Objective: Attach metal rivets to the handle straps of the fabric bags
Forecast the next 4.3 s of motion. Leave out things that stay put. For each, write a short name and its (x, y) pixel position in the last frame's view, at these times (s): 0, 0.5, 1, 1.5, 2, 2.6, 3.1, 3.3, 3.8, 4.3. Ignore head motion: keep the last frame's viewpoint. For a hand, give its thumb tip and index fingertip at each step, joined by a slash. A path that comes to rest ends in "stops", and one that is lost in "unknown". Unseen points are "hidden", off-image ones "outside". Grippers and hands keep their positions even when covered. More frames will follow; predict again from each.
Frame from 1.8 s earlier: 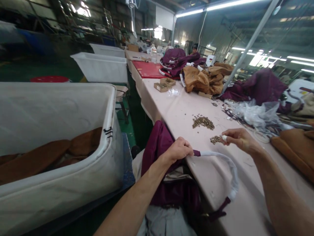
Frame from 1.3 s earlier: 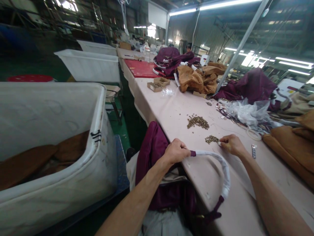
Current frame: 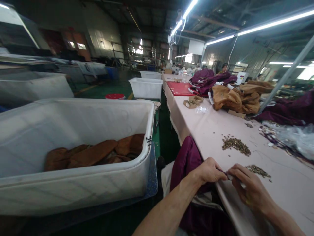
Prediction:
purple fabric bag with white-wrapped strap: (196, 193) (198, 194) (199, 196) (203, 204) (230, 218) outside outside outside outside (239, 231)
left hand: (229, 182)/(225, 181) (223, 177)/(222, 178) (224, 171)/(224, 173) (229, 173)/(227, 167) (244, 168)/(248, 152) (309, 64)/outside unknown
right hand: (234, 181)/(226, 175) (231, 181)/(224, 175) (232, 181)/(223, 175) (250, 186)/(241, 176) (275, 184)/(261, 172) (246, 211)/(245, 186) outside outside (268, 201)/(269, 213) (274, 172)/(271, 172)

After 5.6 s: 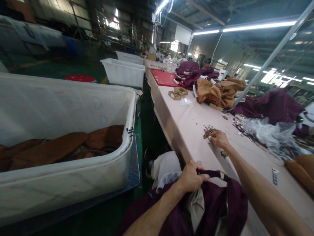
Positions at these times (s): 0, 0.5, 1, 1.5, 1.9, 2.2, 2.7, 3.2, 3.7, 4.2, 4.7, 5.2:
purple fabric bag with white-wrapped strap: (199, 210) (195, 213) (196, 221) (195, 222) (195, 220) (193, 216) (192, 216) outside outside outside outside outside
left hand: (208, 179)/(208, 178) (208, 179)/(208, 178) (209, 181)/(209, 179) (209, 182)/(209, 180) (209, 181)/(210, 180) (209, 181)/(210, 179) (209, 183)/(208, 180) (219, 194)/(219, 190) (221, 192)/(219, 190) (221, 193)/(219, 190) (219, 191)/(221, 189) (213, 186)/(215, 182)
right hand: (209, 136)/(211, 136) (211, 144)/(213, 145) (212, 145)/(214, 146) (216, 148)/(218, 149) (215, 152)/(217, 154) (217, 153)/(219, 155) (222, 155)/(222, 157) (225, 176)/(222, 175) (231, 190)/(227, 189) (228, 191)/(225, 190) (225, 189)/(226, 188) (232, 192)/(229, 188)

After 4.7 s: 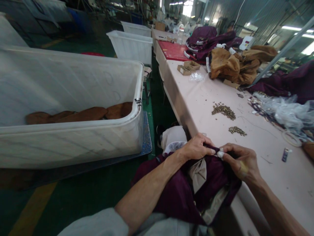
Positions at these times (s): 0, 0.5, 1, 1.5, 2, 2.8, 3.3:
purple fabric bag with white-wrapped strap: (189, 185) (187, 188) (186, 180) (185, 177) (185, 185) (184, 191) (183, 192)
left hand: (215, 154)/(217, 153) (210, 149)/(212, 147) (219, 146)/(214, 150) (218, 150)/(212, 150) (216, 154)/(213, 153) (212, 156)/(213, 154) (214, 157)/(216, 153)
right hand: (221, 154)/(222, 153) (227, 156)/(225, 152) (226, 155)/(223, 153) (242, 130)/(245, 133) (242, 135)/(247, 140) (222, 156)/(218, 155) (221, 156)/(220, 154)

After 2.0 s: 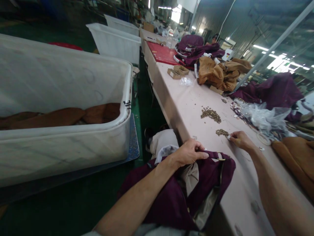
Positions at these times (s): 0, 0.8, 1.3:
purple fabric bag with white-wrapped strap: (179, 191) (179, 198) (178, 199)
right hand: (227, 138)/(232, 142) (213, 159)/(210, 158) (212, 159)/(211, 157)

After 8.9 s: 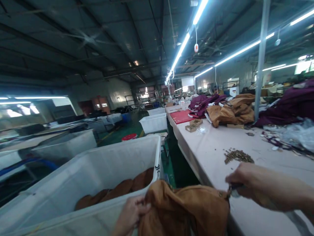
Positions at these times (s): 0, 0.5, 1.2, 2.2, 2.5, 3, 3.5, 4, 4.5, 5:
brown fabric bag with white-wrapped strap: (184, 213) outside (197, 228) (187, 213) (186, 213) (187, 219) (186, 225) (189, 228) outside outside
right hand: (237, 189)/(234, 191) (246, 220)/(242, 223) (253, 205)/(259, 216) (239, 166)/(241, 167) (225, 159)/(224, 157) (238, 168)/(234, 166) (237, 172)/(239, 173) (239, 169)/(244, 173) (248, 176)/(247, 176) (259, 220)/(247, 215)

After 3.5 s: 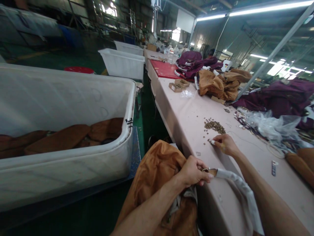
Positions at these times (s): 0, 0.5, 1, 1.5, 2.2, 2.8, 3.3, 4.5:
brown fabric bag with white-wrapped strap: (158, 190) (161, 193) (168, 216) (170, 214) (172, 216) (171, 218) (171, 219) (166, 218)
left hand: (219, 180)/(210, 177) (220, 181)/(211, 177) (222, 185)/(217, 178) (217, 183)/(218, 179) (216, 183)/(216, 181) (217, 186)/(218, 182) (217, 188)/(219, 181) (225, 191)/(219, 191)
right hand: (214, 143)/(214, 144) (214, 141)/(216, 144) (221, 148)/(219, 147) (231, 186)/(223, 182) (226, 185)/(220, 183) (223, 184)/(224, 186) (224, 185)/(222, 185) (233, 194)/(229, 194)

